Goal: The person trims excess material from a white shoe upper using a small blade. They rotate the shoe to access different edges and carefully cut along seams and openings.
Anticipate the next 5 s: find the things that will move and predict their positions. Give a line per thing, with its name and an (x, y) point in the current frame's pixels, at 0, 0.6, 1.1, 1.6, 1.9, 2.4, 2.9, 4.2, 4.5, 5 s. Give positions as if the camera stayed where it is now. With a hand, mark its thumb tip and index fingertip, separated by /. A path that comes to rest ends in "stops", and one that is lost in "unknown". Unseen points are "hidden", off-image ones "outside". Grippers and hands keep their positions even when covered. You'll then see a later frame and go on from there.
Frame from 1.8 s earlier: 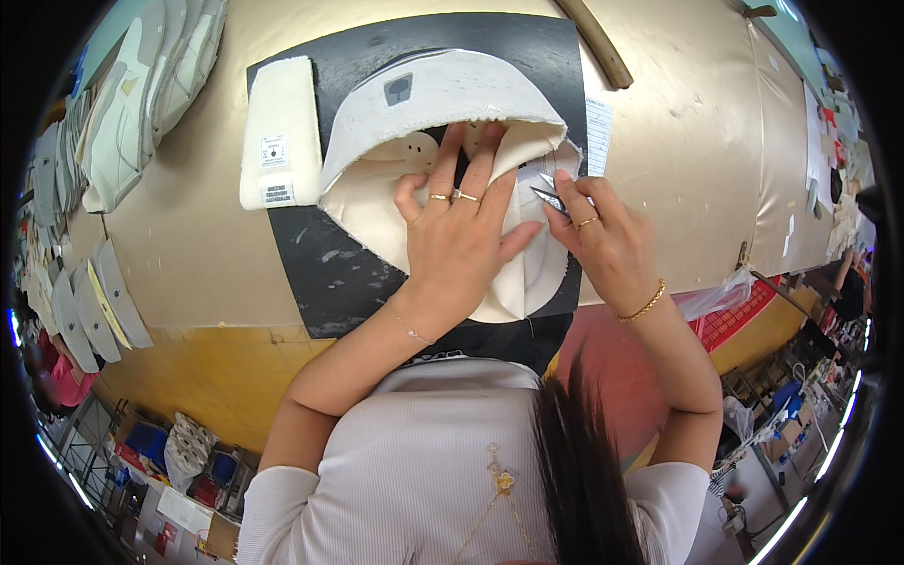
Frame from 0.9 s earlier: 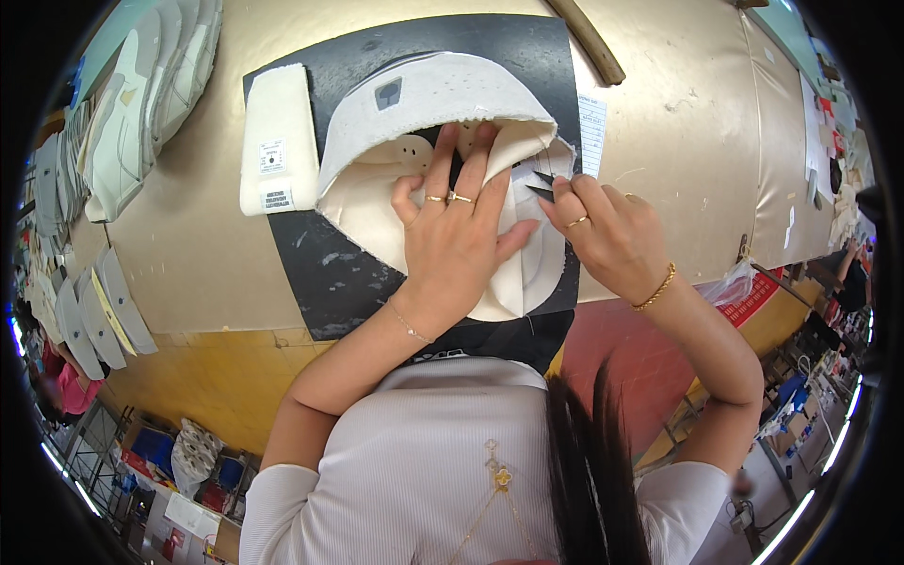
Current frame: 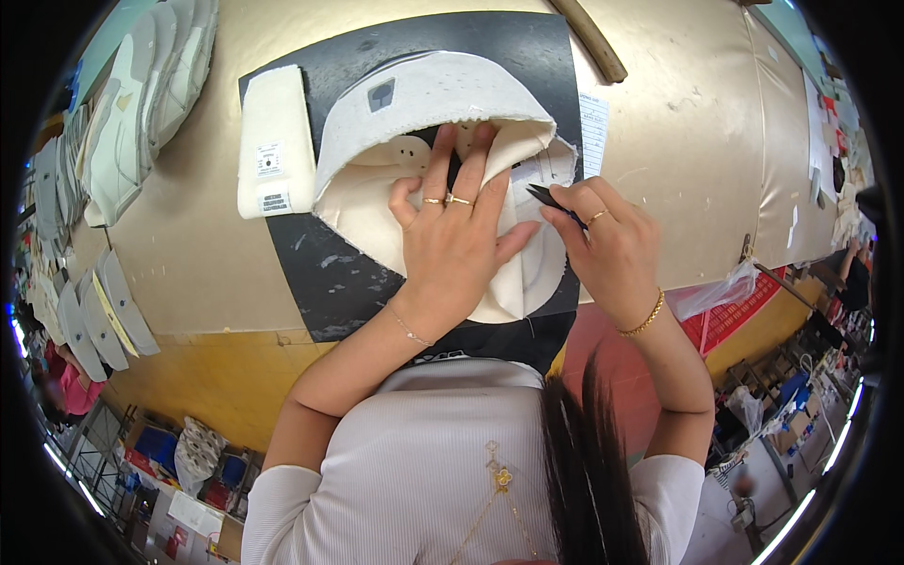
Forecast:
purple-handled thread snips: (555, 203) (563, 197) (562, 193) (557, 191) (552, 189) (548, 187) (574, 200) (579, 185) (580, 177) (571, 172)
left hand: (522, 226)/(501, 169) (522, 227)/(500, 173) (522, 226)/(518, 163) (521, 227)/(516, 161) (521, 229)/(516, 161) (521, 231)/(515, 165) (522, 227)/(512, 163) (521, 224)/(527, 165) (518, 222)/(535, 154) (520, 223)/(541, 152)
right hand: (551, 209)/(559, 197) (549, 196)/(557, 188) (560, 201)/(569, 192) (556, 198)/(573, 196) (560, 196)/(572, 193) (565, 199)/(572, 200) (558, 199)/(570, 197) (559, 183)/(574, 180) (569, 179)/(584, 173) (570, 177)/(585, 174)

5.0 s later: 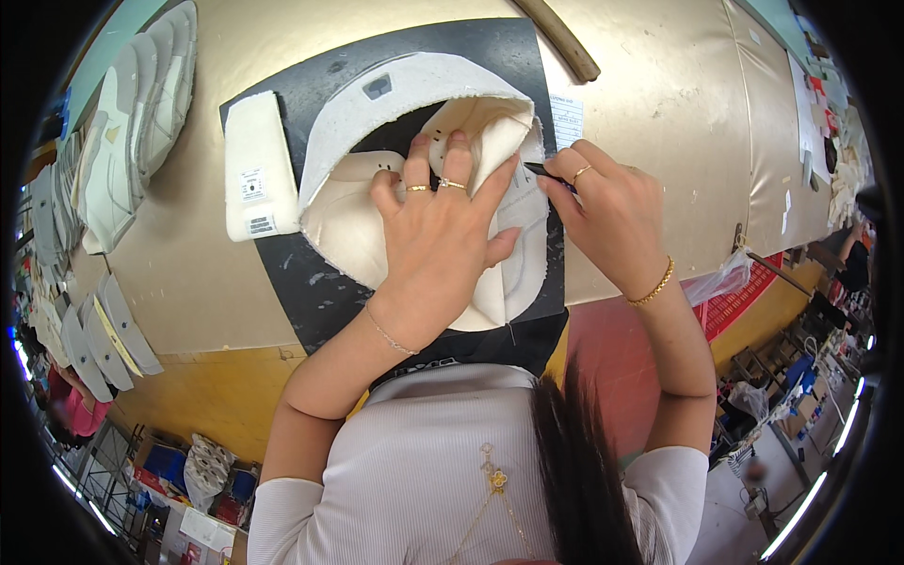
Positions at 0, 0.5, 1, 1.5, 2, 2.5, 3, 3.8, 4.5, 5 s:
white shoe upper: (425, 186) (428, 185) (426, 186) (426, 186) (428, 185) (428, 185) (428, 184) (420, 188) (402, 188) (400, 188)
purple-handled thread snips: (548, 175) (569, 177) (562, 168) (556, 164) (566, 174) (567, 164) (543, 147) (564, 196) (516, 243) (504, 243)
left hand: (501, 230)/(516, 158) (500, 228)/(517, 154) (500, 228)/(516, 151) (503, 228)/(516, 155) (503, 225)/(519, 147) (502, 226)/(522, 146) (502, 227)/(521, 150) (482, 231)/(501, 159) (447, 230)/(462, 163) (452, 230)/(468, 162)
right hand: (547, 180)/(562, 176) (550, 171)/(566, 170) (555, 170)/(568, 168) (554, 166)/(567, 164) (548, 168)/(564, 171) (557, 164)/(576, 163) (555, 157)/(568, 147) (534, 203)/(555, 185) (503, 246)/(517, 231) (492, 243)/(503, 235)

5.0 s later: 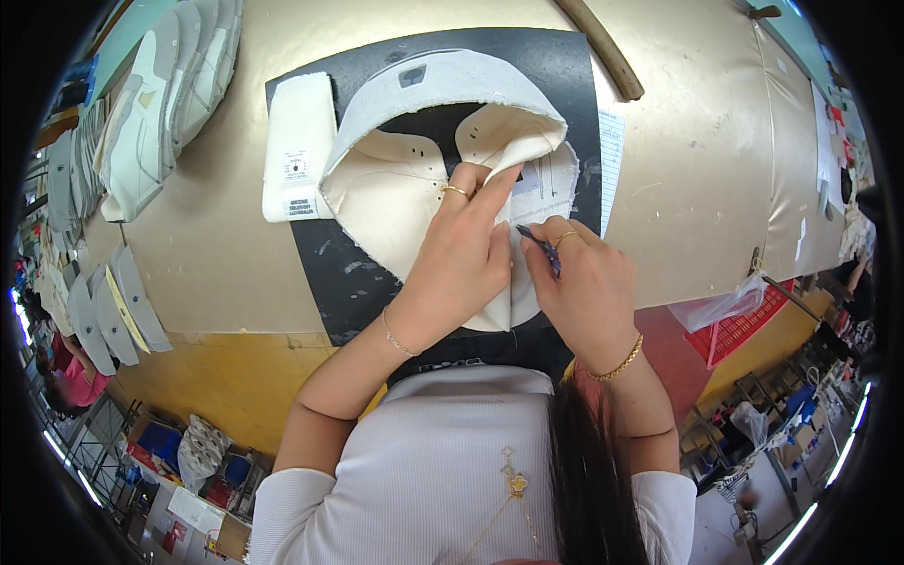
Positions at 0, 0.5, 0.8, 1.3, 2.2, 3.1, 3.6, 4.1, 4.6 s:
purple-handled thread snips: (542, 247) (541, 237) (540, 235) (529, 224) (565, 243) (536, 244) (589, 245) (544, 234) (540, 233)
left hand: (495, 230)/(517, 165) (493, 228)/(512, 162) (495, 231)/(509, 164) (498, 234)/(499, 168) (496, 229)/(492, 160) (503, 238)/(500, 158) (494, 235)/(498, 159) (505, 242)/(499, 162) (510, 246)/(502, 161)
right hand: (532, 247)/(542, 240) (529, 234)/(539, 232) (528, 231)/(541, 232) (529, 231)/(540, 227) (545, 244)/(560, 232) (529, 246)/(543, 248) (565, 236)/(575, 237) (546, 243)/(562, 246) (543, 242)/(559, 246)

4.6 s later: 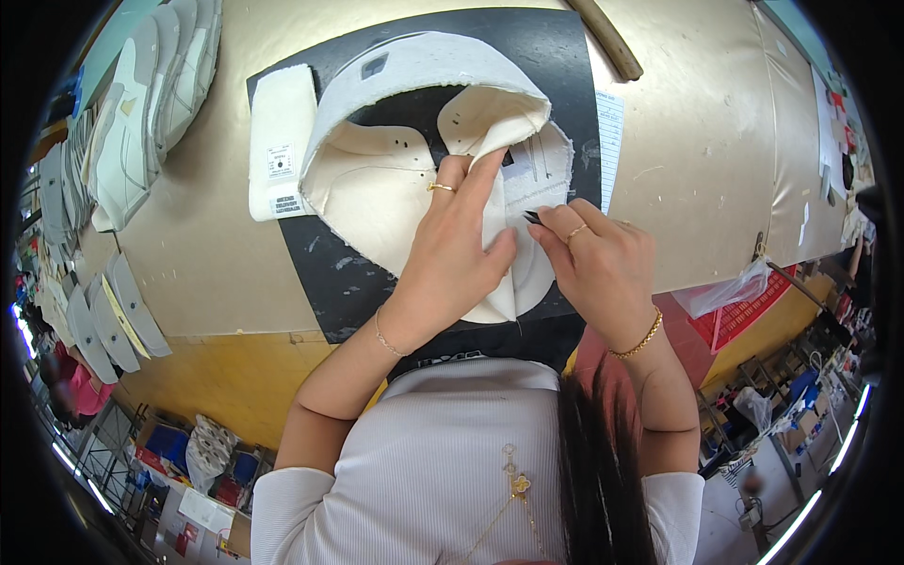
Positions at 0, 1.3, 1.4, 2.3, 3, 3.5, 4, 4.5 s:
white shoe upper: (438, 171) (437, 179) (437, 180) (438, 173) (436, 172) (435, 174) (436, 175) (412, 169)
purple-handled thread snips: (537, 220) (556, 230) (556, 230) (565, 232) (545, 216) (559, 229) (563, 233) (533, 230)
left hand: (506, 235)/(495, 147) (517, 240)/(496, 146) (518, 242)/(496, 147) (509, 229)/(499, 144) (508, 227)/(499, 141) (491, 222)/(489, 142) (499, 216)/(491, 138) (486, 219)/(488, 126)
right hand: (540, 230)/(558, 234) (545, 232)/(564, 234) (546, 233)/(566, 237) (549, 231)/(567, 231) (547, 228)/(563, 232) (547, 235)/(558, 222) (553, 223)/(558, 230) (528, 233)/(537, 238)

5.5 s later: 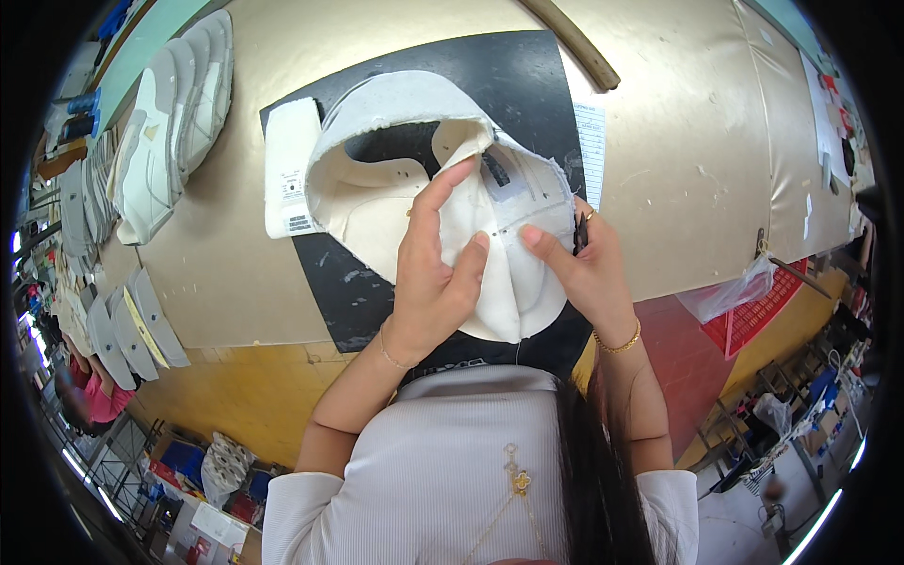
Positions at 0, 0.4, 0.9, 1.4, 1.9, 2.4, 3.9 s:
white shoe upper: (441, 205) (454, 193) stops
purple-handled thread snips: (582, 233) (589, 210) (580, 228) (545, 225) (545, 223) (543, 220) (546, 214)
left hand: (484, 242)/(461, 165) (501, 220)/(508, 185) (505, 205)/(497, 148) (507, 208)/(497, 144) (510, 212)/(498, 145) (508, 208)/(494, 141) (514, 202)/(500, 144)
right hand: (525, 229)/(530, 214) (539, 216)/(558, 201) (568, 238)/(566, 205) (532, 227)/(539, 229) (532, 223)/(539, 225) stops

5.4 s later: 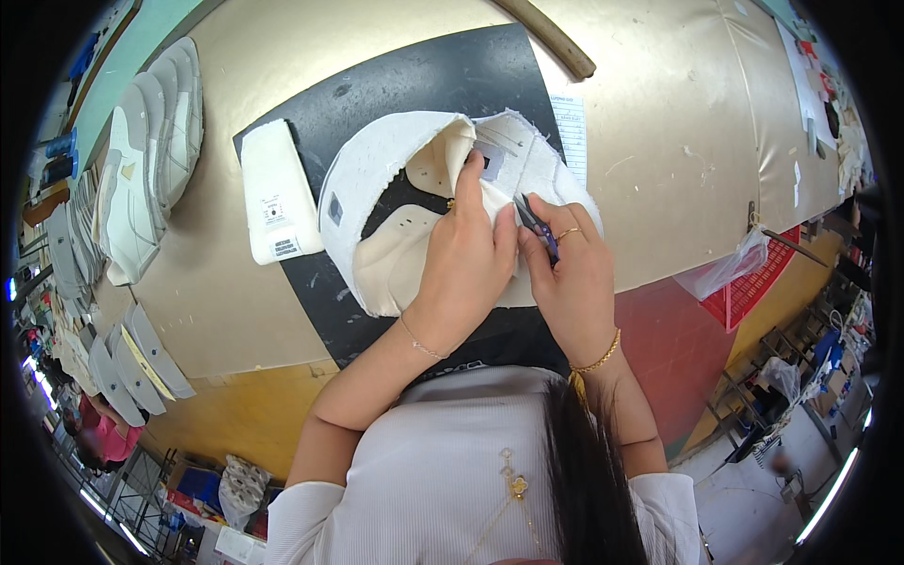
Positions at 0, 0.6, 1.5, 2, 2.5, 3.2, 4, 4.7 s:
purple-handled thread snips: (538, 226) (535, 226) (542, 211) (524, 210) (519, 197) (524, 200) (523, 192) (530, 204)
left hand: (511, 212)/(478, 158) (501, 219)/(502, 167) (498, 214)/(482, 167) (500, 212)/(482, 165) (499, 217)/(481, 167) (503, 221)/(484, 167) stops
right hand: (528, 232)/(533, 203) (527, 230)/(530, 200) (536, 214)/(532, 185) (523, 218)/(521, 186) (518, 209)/(519, 180) (526, 212)/(521, 179) (521, 201)/(518, 171) (528, 210)/(523, 180)

